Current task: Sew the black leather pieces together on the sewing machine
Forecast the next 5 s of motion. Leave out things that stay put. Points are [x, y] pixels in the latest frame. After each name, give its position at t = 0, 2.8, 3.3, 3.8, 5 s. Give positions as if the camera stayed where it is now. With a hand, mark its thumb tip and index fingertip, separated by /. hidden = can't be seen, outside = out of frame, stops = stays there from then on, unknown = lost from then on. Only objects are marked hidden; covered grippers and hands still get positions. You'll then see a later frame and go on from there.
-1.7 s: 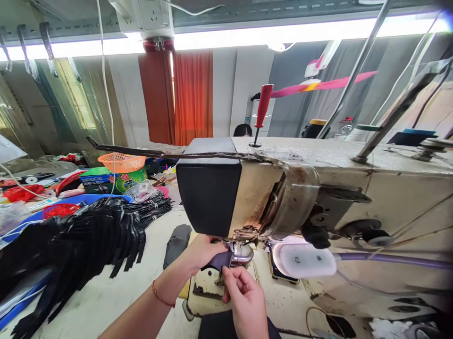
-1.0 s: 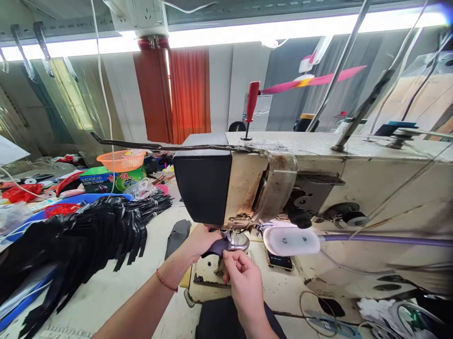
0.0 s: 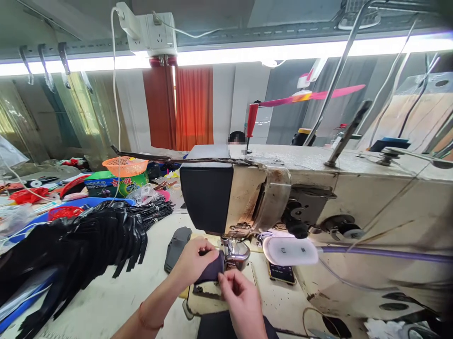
black leather piece pair: [211, 268] [178, 247] stops
black leather piece pair: hidden [240, 325] [240, 324] [222, 277] [219, 259]
left hand: [217, 252]/[218, 259] [237, 315]/[241, 299] [239, 310]/[240, 305] [228, 262]/[228, 265] [230, 248]/[235, 239]

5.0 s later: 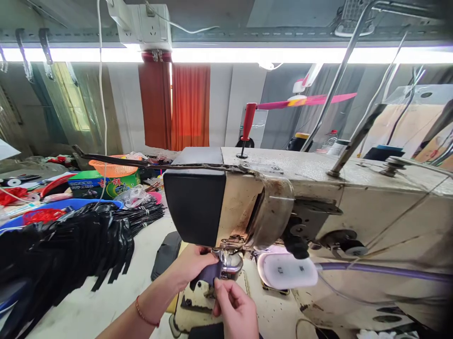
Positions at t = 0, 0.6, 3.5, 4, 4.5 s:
black leather piece pair: [209, 273] [208, 269] [166, 259] stops
black leather piece pair: hidden hidden outside outside [213, 298]
left hand: [221, 259]/[227, 248] [224, 254]/[227, 248] [228, 337]/[235, 311] [228, 328]/[230, 326] [221, 280]/[221, 286]

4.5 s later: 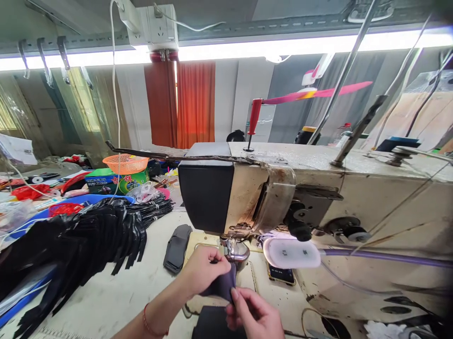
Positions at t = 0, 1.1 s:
black leather piece pair: [222, 282] [217, 261]
left hand: [229, 266]/[229, 272] [228, 249]/[233, 244]
right hand: [231, 284]/[226, 294] [226, 264]/[222, 275]

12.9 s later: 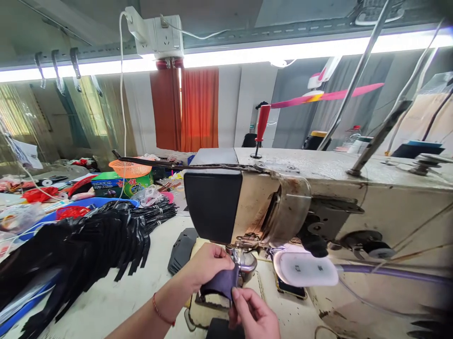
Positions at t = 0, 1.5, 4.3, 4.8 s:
black leather piece pair: [222, 282] [222, 266] [182, 250] [182, 250]
black leather piece pair: hidden hidden outside [239, 335]
left hand: [234, 266]/[234, 269] [234, 253]/[237, 242] outside/[247, 306] [243, 321]/[243, 318]

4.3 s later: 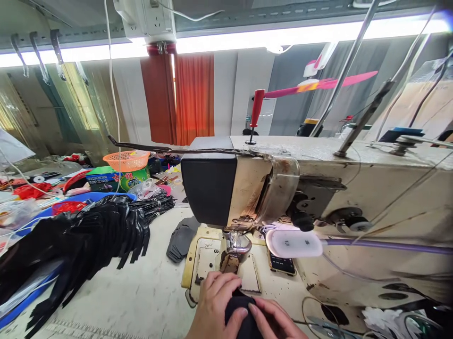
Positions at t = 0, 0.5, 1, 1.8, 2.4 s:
black leather piece pair: [241, 313] [236, 306] [221, 261] [217, 253] [218, 249]
left hand: [244, 310]/[243, 283] [239, 295]/[240, 292] [230, 250]/[232, 250] [227, 242]/[229, 242] [229, 238]/[227, 241]

